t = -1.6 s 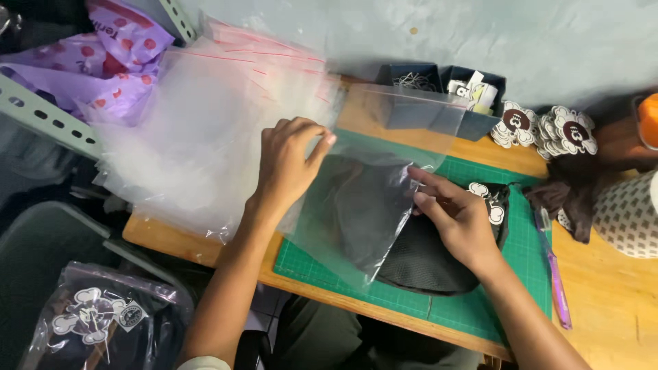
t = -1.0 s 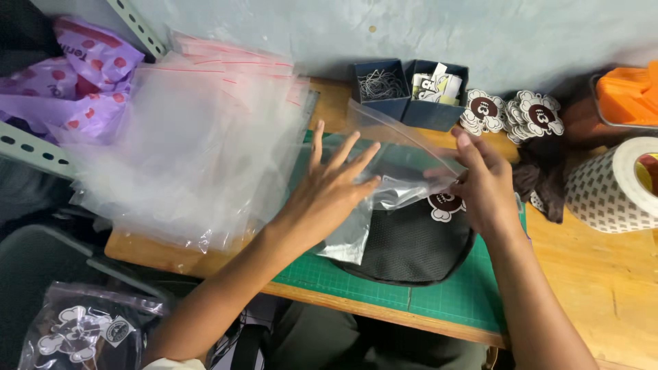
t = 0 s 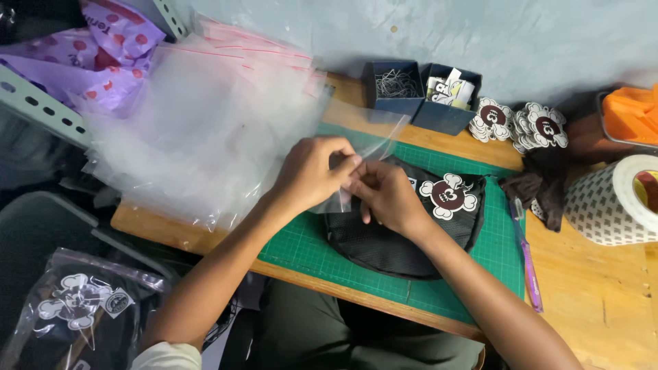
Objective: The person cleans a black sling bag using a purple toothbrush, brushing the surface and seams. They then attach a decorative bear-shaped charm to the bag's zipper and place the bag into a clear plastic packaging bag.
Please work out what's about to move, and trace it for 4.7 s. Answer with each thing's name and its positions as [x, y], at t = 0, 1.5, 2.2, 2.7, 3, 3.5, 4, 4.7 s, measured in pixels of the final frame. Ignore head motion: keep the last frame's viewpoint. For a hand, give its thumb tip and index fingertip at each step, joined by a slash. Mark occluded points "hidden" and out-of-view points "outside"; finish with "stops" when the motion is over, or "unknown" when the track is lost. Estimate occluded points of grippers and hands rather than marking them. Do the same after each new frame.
clear plastic zip bag: [344, 154] [313, 139] [334, 149] [332, 152] [316, 157] [320, 168] [311, 169] [305, 171]
black sling bag with bear charm: [401, 221] [396, 222] [398, 218] [395, 209] [389, 212] [365, 197] [351, 189] [330, 173]
left hand: [359, 160]/[355, 161] [312, 157]/[319, 155] [330, 201]/[345, 197] [324, 224]/[351, 205] [330, 217]/[356, 206] [347, 233]/[380, 202] [342, 218]/[369, 182] [359, 204]/[385, 157]
right hand: [343, 181]/[344, 187] [374, 186]/[380, 177] [387, 168]/[393, 139] [390, 157]/[402, 144] [390, 194]/[399, 136] [395, 177]/[411, 124] [401, 175]/[399, 127] [389, 163]/[405, 147]

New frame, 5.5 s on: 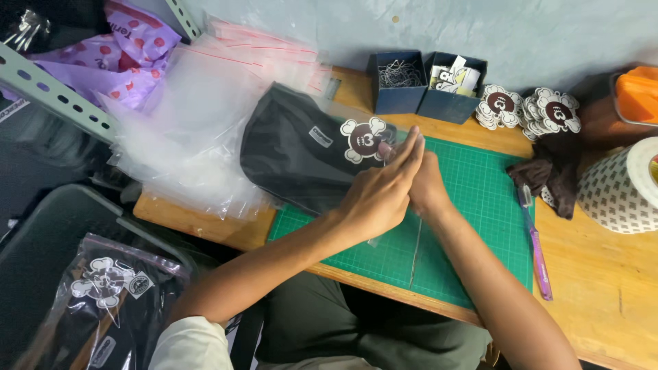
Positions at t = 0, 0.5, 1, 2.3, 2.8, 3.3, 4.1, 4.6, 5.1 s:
clear plastic zip bag: [324, 159] [332, 160] [336, 159] [336, 146] [342, 149] [340, 152] [339, 156] [340, 162] [337, 161]
black sling bag with bear charm: [317, 152] [328, 154] [330, 146] [342, 130] stops
white logo lettering sticker: hidden hidden hidden [419, 153] [397, 153] [376, 193] [376, 193] hidden hidden
left hand: [398, 194]/[424, 143] [388, 150]/[395, 114] [393, 159]/[403, 127] [412, 159]/[397, 169] [391, 136]/[397, 136] [392, 155]/[407, 145] [409, 163]/[415, 133] [408, 185]/[417, 157] [410, 188]/[419, 157]
right hand: [383, 161]/[383, 161] [394, 148]/[402, 135] [456, 102]/[458, 99] [429, 159]/[430, 155] [412, 166]/[404, 154] [399, 178]/[388, 164] [424, 165]/[414, 147] [437, 153]/[435, 141] [438, 131]/[436, 134]

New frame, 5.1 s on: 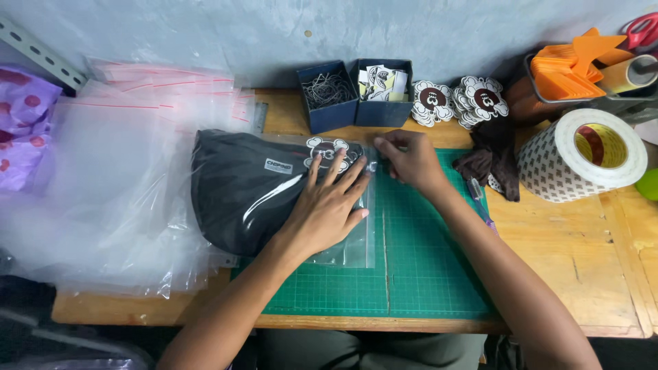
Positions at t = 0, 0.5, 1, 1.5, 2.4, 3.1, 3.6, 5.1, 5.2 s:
clear plastic zip bag: [285, 196] [284, 201] [286, 199] [289, 199] [294, 199] [296, 197] stops
right hand: [381, 142]/[380, 143] [369, 147]/[369, 142] [381, 148]/[378, 154] [386, 156]/[383, 160] [381, 165]/[384, 168] [385, 169]/[388, 174] [384, 166]/[386, 172] [390, 168]/[396, 177] [390, 168]/[393, 172]

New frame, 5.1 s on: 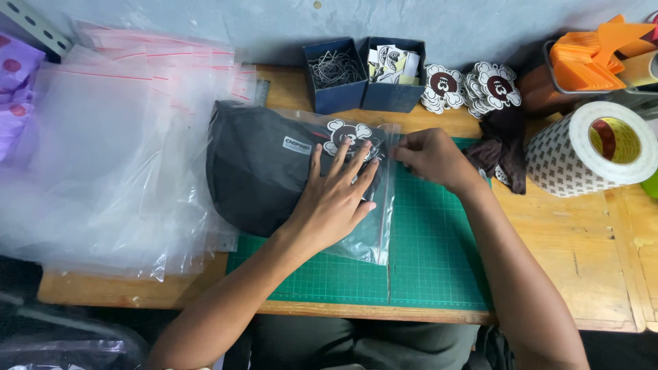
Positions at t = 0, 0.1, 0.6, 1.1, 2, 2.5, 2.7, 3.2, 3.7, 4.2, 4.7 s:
clear plastic zip bag: [302, 179] [302, 179] [304, 179] [306, 179] [317, 198] stops
black sling bag with bear charm: [292, 172] [292, 172] [292, 172] [292, 172] [322, 220] [327, 211] stops
left hand: [371, 204]/[375, 164] [371, 204]/[376, 163] [375, 200]/[377, 160] [377, 202]/[379, 162] [394, 160]/[381, 116] [394, 146]/[381, 142] [403, 147]/[393, 142] [402, 143]/[400, 141] [403, 143]/[401, 141] stops
right hand: [396, 155]/[401, 164] [395, 155]/[398, 159] [394, 153]/[397, 159] [400, 142]/[400, 151] [405, 169]/[407, 173] [405, 168]/[402, 169] [405, 170]/[403, 168] [405, 172]/[405, 169] [409, 170]/[408, 172] [405, 152]/[403, 159] [410, 158]/[405, 161]

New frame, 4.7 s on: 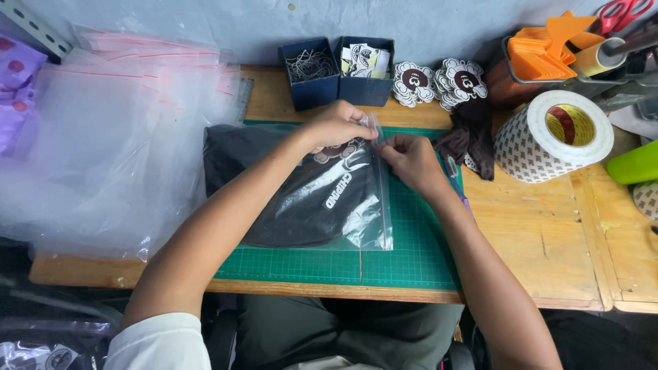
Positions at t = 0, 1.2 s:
right hand: [385, 149]/[381, 153] [388, 204]/[394, 207]

